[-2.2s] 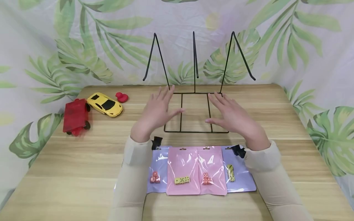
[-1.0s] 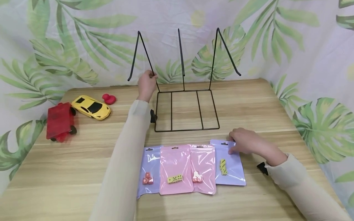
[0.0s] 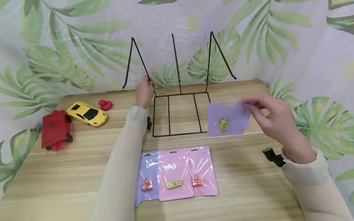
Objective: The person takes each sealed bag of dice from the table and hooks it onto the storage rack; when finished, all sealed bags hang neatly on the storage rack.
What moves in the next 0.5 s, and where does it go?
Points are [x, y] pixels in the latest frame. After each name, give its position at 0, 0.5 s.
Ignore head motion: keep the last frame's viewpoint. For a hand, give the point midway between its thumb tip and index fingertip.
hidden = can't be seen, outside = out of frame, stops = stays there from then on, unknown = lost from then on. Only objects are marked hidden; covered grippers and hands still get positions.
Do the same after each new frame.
purple bag with yellow dice: [228, 119] [230, 99]
right hand: [236, 104] [240, 79]

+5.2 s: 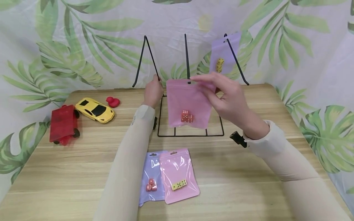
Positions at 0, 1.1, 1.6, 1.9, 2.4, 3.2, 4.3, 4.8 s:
pink bag with red dice: [189, 104] [182, 67] [182, 59] [183, 56] [185, 57] stops
pink bag with yellow dice: [179, 176] [179, 176] [179, 176] [179, 176] [179, 176] [178, 176] [189, 136] [186, 111]
right hand: [189, 85] [184, 53] [183, 48] [184, 47] [190, 67] [174, 151] [191, 127] [192, 88]

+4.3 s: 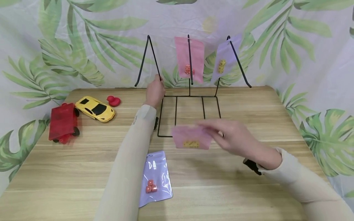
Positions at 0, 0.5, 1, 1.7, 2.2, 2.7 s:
pink bag with yellow dice: [192, 137] [190, 111] [188, 98] [183, 69] [184, 64] [188, 65]
right hand: [194, 128] [196, 89] [193, 77] [187, 52] [188, 49] [193, 58]

